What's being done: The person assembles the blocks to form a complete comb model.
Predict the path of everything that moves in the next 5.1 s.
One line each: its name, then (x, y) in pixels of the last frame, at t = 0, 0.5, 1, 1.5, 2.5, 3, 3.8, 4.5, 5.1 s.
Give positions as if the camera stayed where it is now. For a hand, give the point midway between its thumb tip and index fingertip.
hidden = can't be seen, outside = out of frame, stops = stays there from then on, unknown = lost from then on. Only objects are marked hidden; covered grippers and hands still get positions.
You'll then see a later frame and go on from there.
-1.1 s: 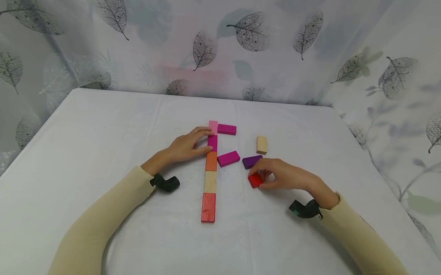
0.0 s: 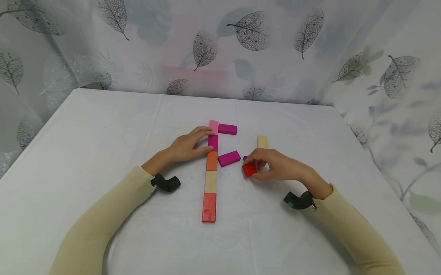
small red block: (249, 170) (246, 163) (243, 153) (242, 145) (236, 137) (232, 133) (224, 126) (221, 117) (217, 115)
right hand: (252, 171) (248, 165) (246, 155) (244, 147) (239, 139) (234, 135) (226, 126) (222, 118) (218, 115)

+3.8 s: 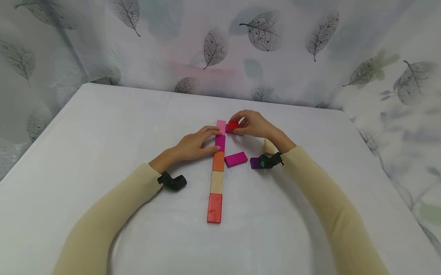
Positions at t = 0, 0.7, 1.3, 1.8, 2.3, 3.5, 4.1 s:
small red block: (233, 126) (230, 117) (225, 115) (224, 117) stops
right hand: (235, 126) (231, 118) (226, 115) (227, 116) (226, 115) (225, 116) (231, 117)

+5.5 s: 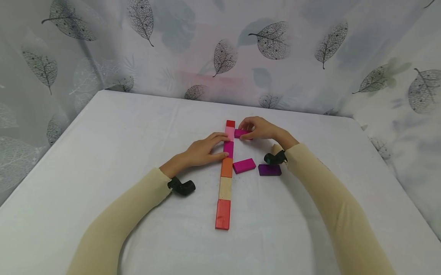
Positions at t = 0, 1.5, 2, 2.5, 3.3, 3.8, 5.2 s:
right hand: (242, 134) (242, 128) (242, 127) (242, 126) (245, 125) (249, 126) (258, 132)

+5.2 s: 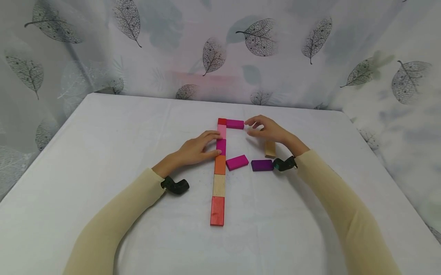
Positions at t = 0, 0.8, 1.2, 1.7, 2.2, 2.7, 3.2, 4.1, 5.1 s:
natural wood block: (270, 149) (270, 149) (270, 149) (270, 149) (270, 149) (270, 150) (267, 148) (265, 148) (257, 145)
right hand: (249, 129) (257, 138) (263, 140) (267, 143) (274, 146) (271, 150) (269, 149) (267, 150) (259, 145)

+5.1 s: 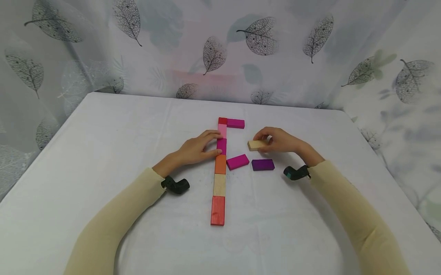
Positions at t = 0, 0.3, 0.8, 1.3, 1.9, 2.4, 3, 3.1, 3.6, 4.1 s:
natural wood block: (258, 144) (256, 144) (253, 144) (250, 142) (245, 142) (242, 140) (239, 139) stops
right hand: (259, 145) (258, 145) (254, 144) (251, 143) (246, 142) (242, 141) (239, 139) (239, 139) stops

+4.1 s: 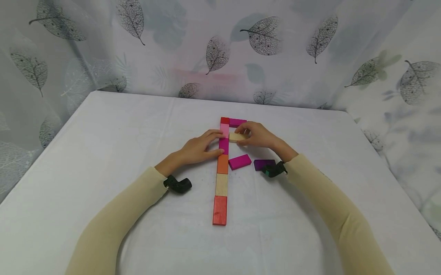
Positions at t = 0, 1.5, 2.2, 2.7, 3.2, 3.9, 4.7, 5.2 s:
right hand: (238, 139) (240, 138) (246, 137) (247, 139) (246, 146) (242, 157) stops

